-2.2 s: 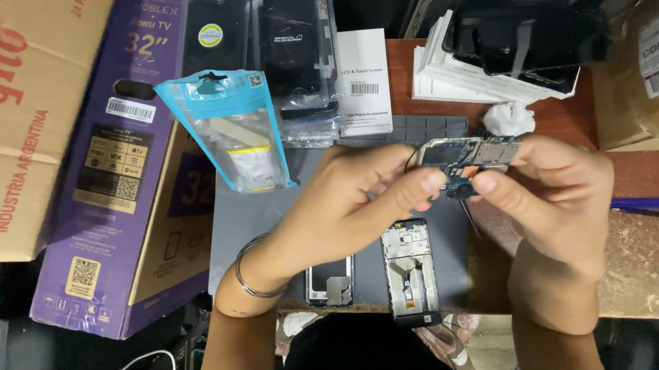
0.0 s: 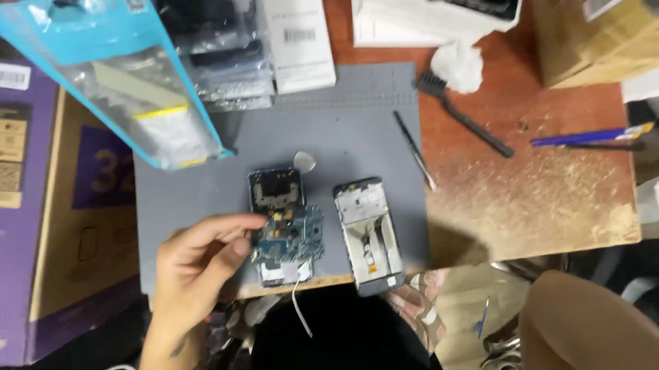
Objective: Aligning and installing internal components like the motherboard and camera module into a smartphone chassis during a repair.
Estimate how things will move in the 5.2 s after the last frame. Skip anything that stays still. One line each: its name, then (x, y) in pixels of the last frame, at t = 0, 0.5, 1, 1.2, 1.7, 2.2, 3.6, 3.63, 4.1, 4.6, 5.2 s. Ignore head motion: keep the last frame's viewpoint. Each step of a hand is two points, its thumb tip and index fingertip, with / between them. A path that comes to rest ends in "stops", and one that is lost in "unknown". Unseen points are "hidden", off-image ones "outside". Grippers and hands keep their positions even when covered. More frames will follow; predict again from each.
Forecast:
blue-green phone motherboard: (289, 236) (297, 232) (347, 212) (358, 203) (363, 196) (359, 198) (351, 192) stops
left hand: (247, 238)/(260, 222) (260, 240)/(268, 223) (319, 230)/(323, 213) (336, 222)/(340, 203) (341, 210)/(341, 186) (360, 225)/(342, 181) (332, 214)/(340, 178) (331, 213)/(340, 178) (325, 215)/(340, 178) (327, 212)/(341, 184) (326, 216)/(344, 187)
right hand: (643, 268)/(650, 269) (640, 272)/(653, 275) (403, 218)/(404, 188) (385, 209)/(384, 180) (393, 212)/(393, 190) (385, 203)/(386, 186) (374, 203)/(373, 190) (374, 203)/(373, 191) (371, 206)/(371, 189) (374, 196)/(371, 184) (422, 175)/(446, 167)

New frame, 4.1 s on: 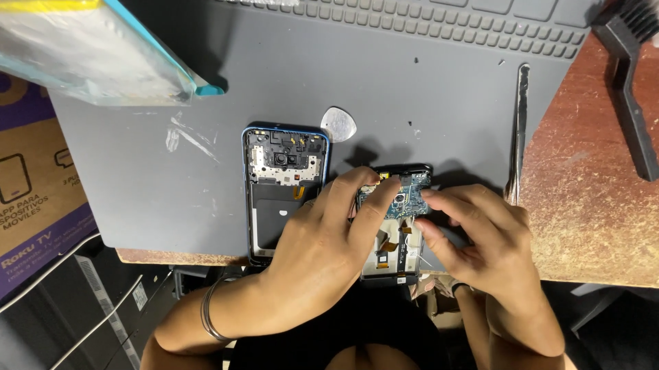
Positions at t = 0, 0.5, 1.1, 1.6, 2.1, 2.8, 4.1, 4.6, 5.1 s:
metal tweezers: (519, 133) (519, 133) (519, 133) (534, 220) (524, 196) (480, 177) (506, 185) (448, 231) (446, 247)
left hand: (352, 221)/(390, 182) (355, 216)/(388, 186) (353, 222)/(392, 193) (367, 224)/(396, 197) (365, 222)/(395, 200) (371, 221)/(388, 203) (366, 213)/(385, 189) (369, 216)/(388, 191) (363, 238)/(376, 221)
right hand: (420, 221)/(428, 196) (430, 214)/(432, 194) (507, 182)/(549, 180) (469, 210)/(464, 189) (454, 194)/(450, 178) (440, 172)/(438, 184) (461, 181)/(447, 173) (439, 248)/(424, 223) (422, 222)/(413, 223)

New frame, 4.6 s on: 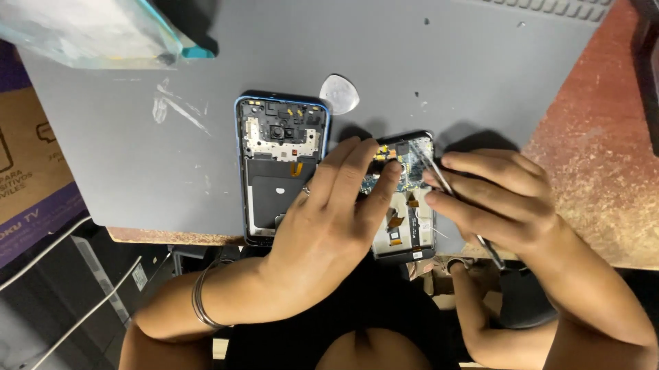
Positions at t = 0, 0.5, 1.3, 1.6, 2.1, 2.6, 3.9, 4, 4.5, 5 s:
blue-green phone motherboard: (402, 166) (398, 168) (400, 167) (424, 170) (425, 170) (419, 170) (426, 171) stops
open phone chassis with silver interior: (403, 198) (399, 202) (400, 201) (415, 206) stops
metal tweezers: (456, 203) (452, 221) (468, 232) (462, 239) (467, 237) (463, 246) (556, 113) (551, 112) (541, 112) (540, 110)
left hand: (372, 190)/(393, 162) (365, 213)/(379, 194) (375, 234)/(380, 200) (384, 224)/(399, 193) (389, 239)/(411, 195) (402, 246)/(408, 199) (353, 224)/(387, 194) (350, 233)/(389, 198) (386, 230)/(394, 201) (389, 230)/(396, 202)
right hand: (446, 223)/(429, 197) (427, 196)/(418, 198) (435, 195)/(433, 212) (435, 215)/(428, 212) (441, 209)/(433, 213) (442, 216)/(428, 215) (534, 141)/(554, 139) (531, 139)/(553, 140) stops

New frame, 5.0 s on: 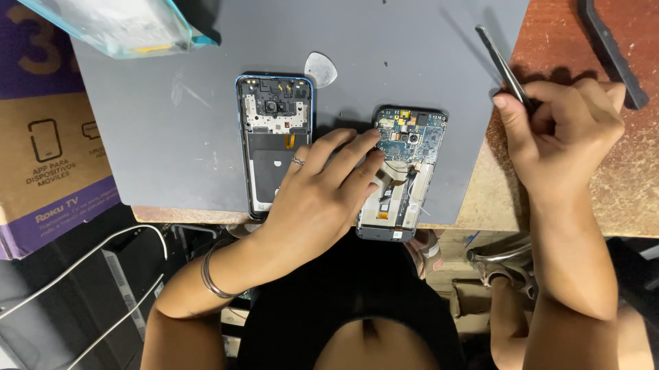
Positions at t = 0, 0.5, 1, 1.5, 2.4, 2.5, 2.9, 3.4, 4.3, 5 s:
metal tweezers: (505, 70) (503, 70) (543, 62) (596, 85) (584, 95) (582, 100) (561, 108) (555, 101) (559, 99) (533, 69)
black cover plate with camera lens: (275, 106) (275, 106) (275, 106) (275, 106) (275, 106) (275, 106) (275, 106) (275, 106) (280, 103) (278, 134)
left hand: (373, 182)/(376, 153) (374, 197)/(377, 158) (379, 235)/(383, 186) (381, 239)/(381, 182) (382, 239)/(379, 180) (382, 238)/(379, 180) (376, 222)/(370, 182) (258, 145)/(244, 117) (274, 131)/(241, 92) (241, 150)/(246, 140)
right hand: (497, 98)/(523, 94) (497, 98)/(521, 94) (518, 97)/(540, 95) (541, 109)/(549, 99) (541, 109)/(546, 99) (544, 109)/(547, 101) (542, 110)/(551, 98) (536, 103)/(549, 98) (533, 102)/(547, 98) (516, 96)/(531, 110)

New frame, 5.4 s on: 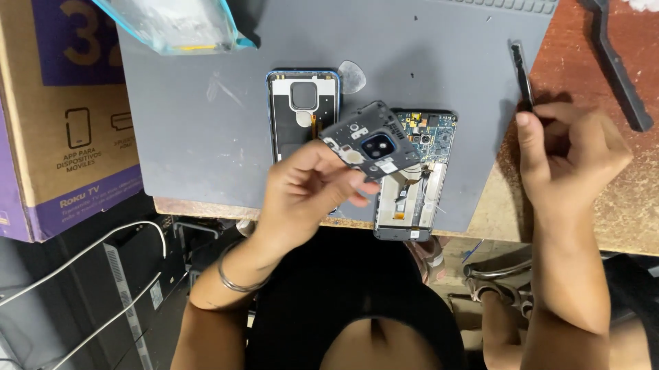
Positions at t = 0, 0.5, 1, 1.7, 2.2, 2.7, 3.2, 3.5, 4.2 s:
metal tweezers: (525, 87) (532, 45) stops
black cover plate with camera lens: (371, 142) (417, 174) (477, 143) (560, 92) (477, 78) (454, 74) (448, 100) (494, 90) (453, 131)
left hand: (359, 184)/(349, 180) (402, 211)/(405, 190) (398, 203)/(406, 184) (370, 148)/(382, 154) (446, 157)/(472, 72) (435, 127)/(460, 30) (445, 147)/(441, 60) (354, 135)/(406, 137) (380, 128)/(391, 132)
right hand: (523, 115)/(537, 114) (450, 200)/(449, 183) (506, 155)/(511, 140) (590, 98)/(589, 66) (496, 76)/(501, 51) (509, 82)/(528, 50) (443, 140)/(474, 99) (484, 130)/(518, 101) (449, 167)/(480, 143)

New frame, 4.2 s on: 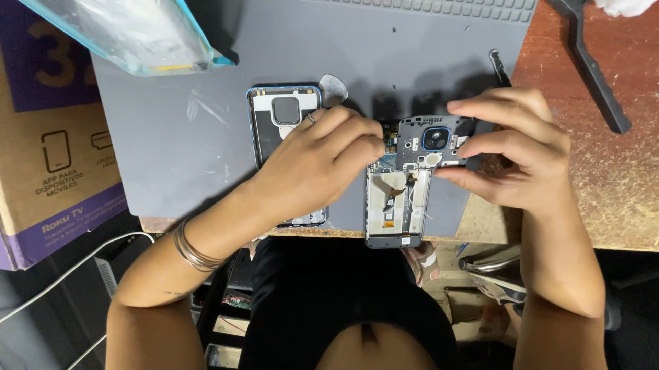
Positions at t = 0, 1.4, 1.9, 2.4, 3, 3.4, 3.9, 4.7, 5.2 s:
black cover plate with camera lens: (435, 143) (397, 150) (397, 148) (400, 149) (399, 148) (445, 121) (476, 63) stops
left hand: (361, 144)/(372, 148) (340, 127)/(355, 129) (343, 149)/(353, 152) (361, 134)/(355, 149) (347, 123)/(355, 141) (346, 128)/(362, 140) (345, 122)/(358, 135) (337, 145)/(363, 144) (339, 151)/(353, 153)
right hand: (432, 179)/(461, 154) (401, 188)/(412, 148) (416, 164)/(417, 147) (414, 178)/(422, 148) (412, 170)/(423, 150) (433, 158)/(459, 130) (400, 177)/(415, 126) (378, 178)/(391, 130) (375, 180)/(390, 132)

